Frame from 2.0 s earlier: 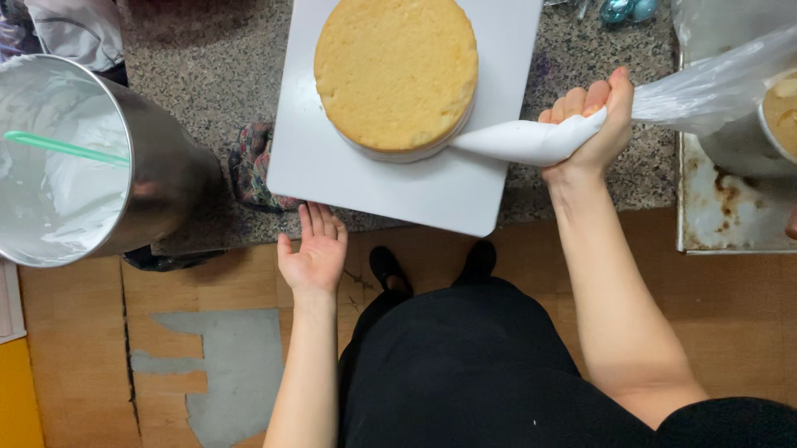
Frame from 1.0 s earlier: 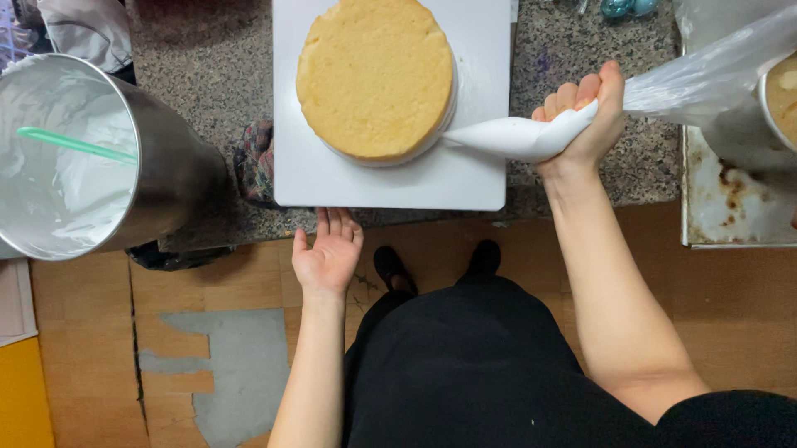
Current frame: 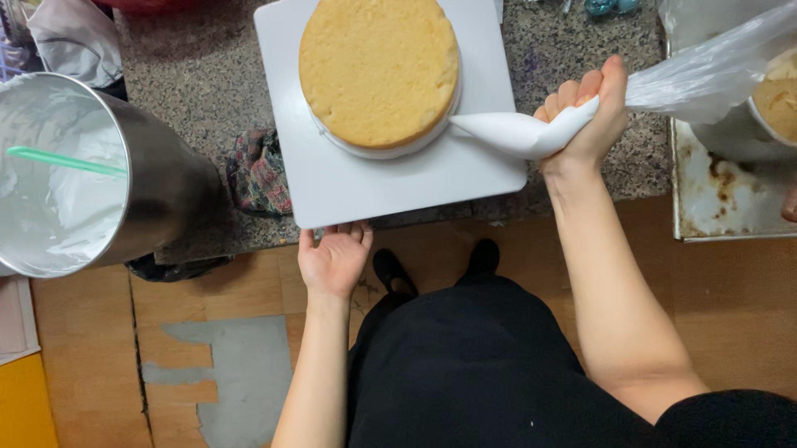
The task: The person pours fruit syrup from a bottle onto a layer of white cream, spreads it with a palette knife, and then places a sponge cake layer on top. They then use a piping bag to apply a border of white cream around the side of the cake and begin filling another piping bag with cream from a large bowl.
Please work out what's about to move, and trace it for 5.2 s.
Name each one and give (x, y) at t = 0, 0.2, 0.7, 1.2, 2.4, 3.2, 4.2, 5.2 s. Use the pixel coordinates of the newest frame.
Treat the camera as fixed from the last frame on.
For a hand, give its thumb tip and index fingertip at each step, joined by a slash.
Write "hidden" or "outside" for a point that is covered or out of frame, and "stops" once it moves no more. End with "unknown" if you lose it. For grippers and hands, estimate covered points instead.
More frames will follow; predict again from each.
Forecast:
clear plastic piping bag: (563, 126) (564, 127) (568, 131) (578, 141) (661, 184) (538, 134) (528, 126) (545, 131)
round sponge cake on a square white board: (380, 75) (377, 78) (375, 85) (378, 80) (383, 58) (375, 81) (371, 76) (383, 81)
left hand: (305, 217)/(329, 200) (305, 220)/(337, 194) (311, 220)/(343, 196) (269, 207)/(316, 176) (684, 150)/(684, 106) (435, 217)/(439, 198) (294, 223)/(308, 199) (289, 222)/(330, 193)
right hand: (621, 59)/(594, 108) (623, 59)/(596, 112) (620, 62)/(592, 115) (625, 67)/(599, 119) (696, 149)/(721, 89) (596, 80)/(555, 131) (568, 76)/(546, 121) (590, 74)/(566, 124)

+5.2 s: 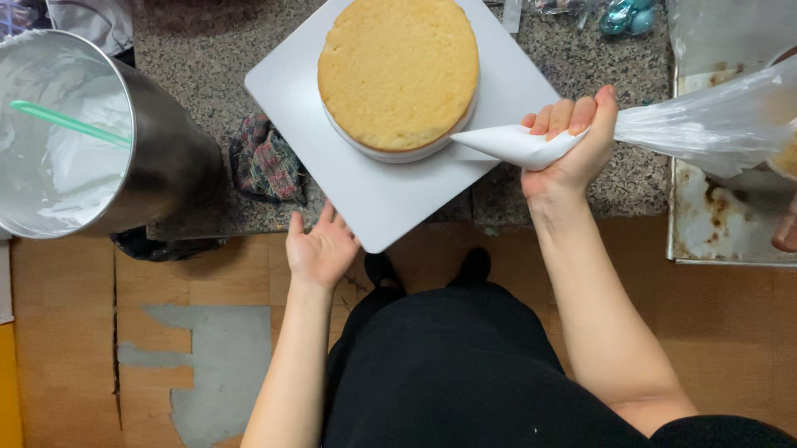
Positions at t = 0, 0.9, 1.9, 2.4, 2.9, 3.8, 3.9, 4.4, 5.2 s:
clear plastic piping bag: (560, 142) (561, 128) (582, 120) (588, 120) (580, 103) (596, 112) (615, 119) (681, 182) (629, 244)
round sponge cake on a square white board: (398, 77) (383, 76) (403, 65) (397, 77) (386, 73) (400, 60) stops
left hand: (291, 211)/(335, 185) (294, 215)/(337, 186) (260, 219)/(301, 184) (289, 219)/(321, 192) (303, 218)/(338, 187) (283, 194)/(335, 168) (282, 193)/(331, 167) (664, 219)/(641, 113) (770, 248)/(764, 166)
right hand: (612, 89)/(583, 137) (603, 71)/(574, 123) (633, 57)/(598, 112) (641, 59)/(604, 112) (621, 45)/(588, 97) (632, 60)/(600, 113) (662, 64)/(619, 117) (541, 185)/(515, 145) (638, 190)/(599, 153)

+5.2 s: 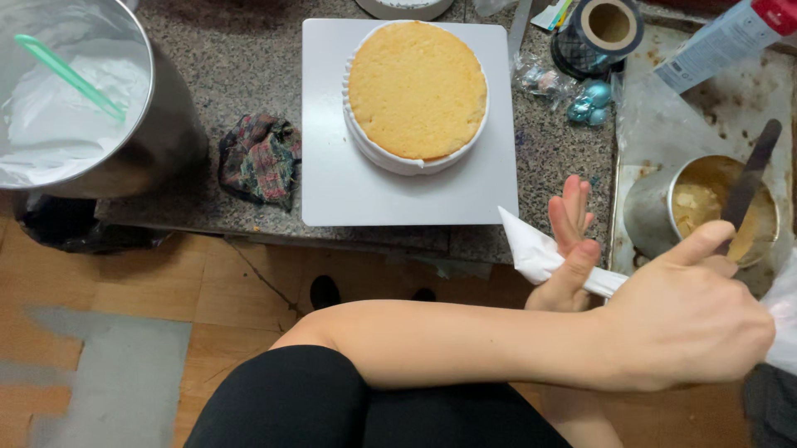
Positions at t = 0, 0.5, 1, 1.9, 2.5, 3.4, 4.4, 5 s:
clear plastic piping bag: (598, 281) (569, 207) (505, 198) (520, 194) (528, 191) (545, 177) (561, 226) (256, 290)
round sponge cake on a square white board: (415, 97) (415, 97) (415, 118) (410, 125) (404, 125) (401, 116) (408, 98) (408, 98)
left hand: (701, 290)/(696, 229) (414, 254)/(408, 242) (392, 250)/(395, 232) (287, 226)/(305, 208) (308, 232)/(342, 222) (306, 225)/(355, 216) (281, 239)/(301, 222) (239, 344)/(253, 320)
right hand: (607, 238)/(575, 207) (633, 182)/(579, 209) (512, 163)/(472, 206) (526, 161)/(500, 208) (531, 158)/(505, 206) (539, 141)/(513, 188) (463, 222)/(449, 275) (320, 349)/(332, 345)

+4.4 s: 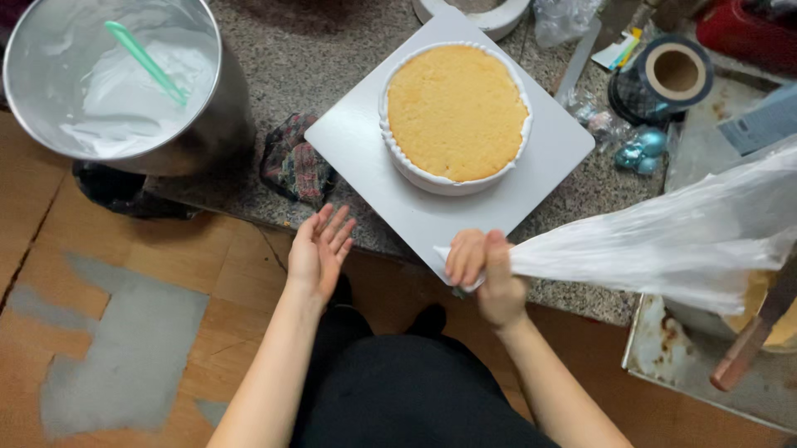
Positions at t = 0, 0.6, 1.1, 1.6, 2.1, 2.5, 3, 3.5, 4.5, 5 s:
clear plastic piping bag: (598, 253) (284, 257) (251, 274) (245, 307) (244, 315) (241, 310) (100, 367) (97, 349) outside outside
green plastic spatula: (146, 62) (146, 62) (146, 62) (146, 62) (146, 62) (146, 62) (146, 62) (146, 62) (147, 37) (82, 20)
left hand: (313, 214)/(333, 202) (265, 303)/(277, 284) (231, 341)/(236, 345) (211, 358)/(218, 356) (197, 333)/(225, 344) (177, 329)/(174, 320) (65, 386)/(30, 364) (84, 334)/(83, 309) outside outside
right hand: (499, 230)/(474, 279) (330, 327)/(341, 324) (305, 333)/(310, 329) (261, 327)/(275, 303) (270, 299)/(268, 324) (323, 284)/(291, 283) (206, 342)/(175, 355) (140, 315)/(148, 330) (134, 12)/(141, 11) outside

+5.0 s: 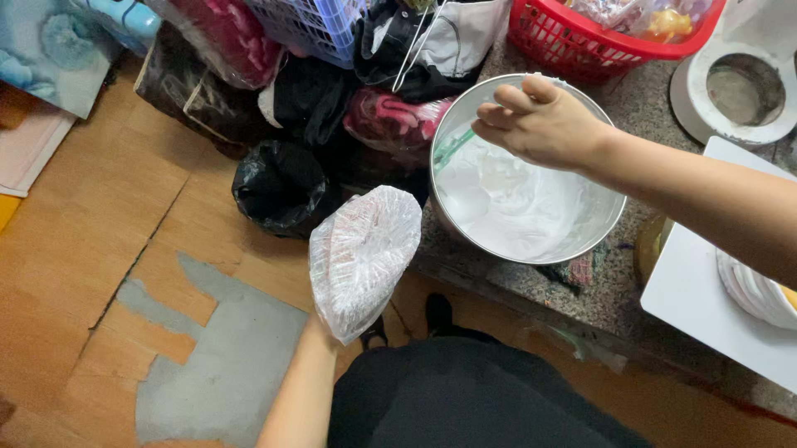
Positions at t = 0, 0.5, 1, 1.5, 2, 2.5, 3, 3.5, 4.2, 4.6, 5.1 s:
clear plastic piping bag: (364, 259) (361, 261) (365, 253) (362, 237) (344, 238) (369, 253) (375, 257) (422, 239) (377, 240) (419, 287) (608, 423)
green plastic spatula: (461, 142) (500, 177) (525, 181) (404, 227) (479, 242) (489, 151) (521, 188) (496, 224) (573, 200) (567, 198) (567, 198)
left hand: (402, 248)/(376, 206) (398, 244)/(378, 203) (412, 236)/(379, 192) (410, 240)/(364, 204) (376, 240)/(339, 205) (391, 271)/(366, 229) (403, 283)/(372, 228) (474, 271)/(437, 199) (407, 244)/(396, 211) (463, 294)/(467, 254) (589, 439)/(607, 413)
right hand: (504, 134)/(477, 122) (527, 163)/(517, 169) (579, 173)/(563, 166) (443, 250)/(433, 226) (559, 250)/(524, 240) (522, 148)/(508, 137) (556, 185)/(543, 178) (554, 239)/(532, 222) (614, 206)/(596, 197) (560, 265)/(553, 250) (753, 434)/(697, 408)

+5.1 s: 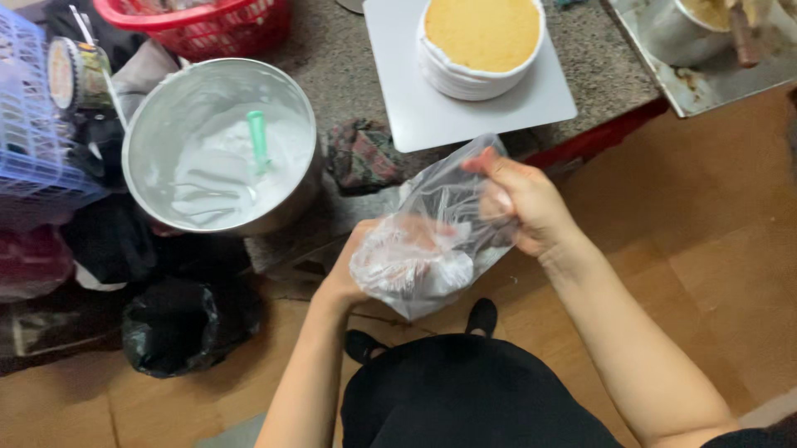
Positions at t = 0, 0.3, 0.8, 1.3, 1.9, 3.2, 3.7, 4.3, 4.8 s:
clear plastic piping bag: (426, 239) (542, 208) (619, 230) (600, 197) (672, 207) (695, 201) (728, 195) (774, 158) (686, 117)
left hand: (421, 263)/(428, 232) (492, 224)/(476, 209) (538, 226)/(539, 232) (536, 200)/(510, 164) (725, 222)/(704, 203) (744, 189)/(713, 161) outside/(796, 203) outside (755, 115)/(729, 77)
right hand: (491, 149)/(465, 168) (625, 143)/(586, 159) (707, 190)/(669, 190) (665, 192)/(634, 192) (615, 235)/(657, 179) (645, 187)/(658, 153) (754, 181)/(726, 145) outside (687, 130)/(652, 118)

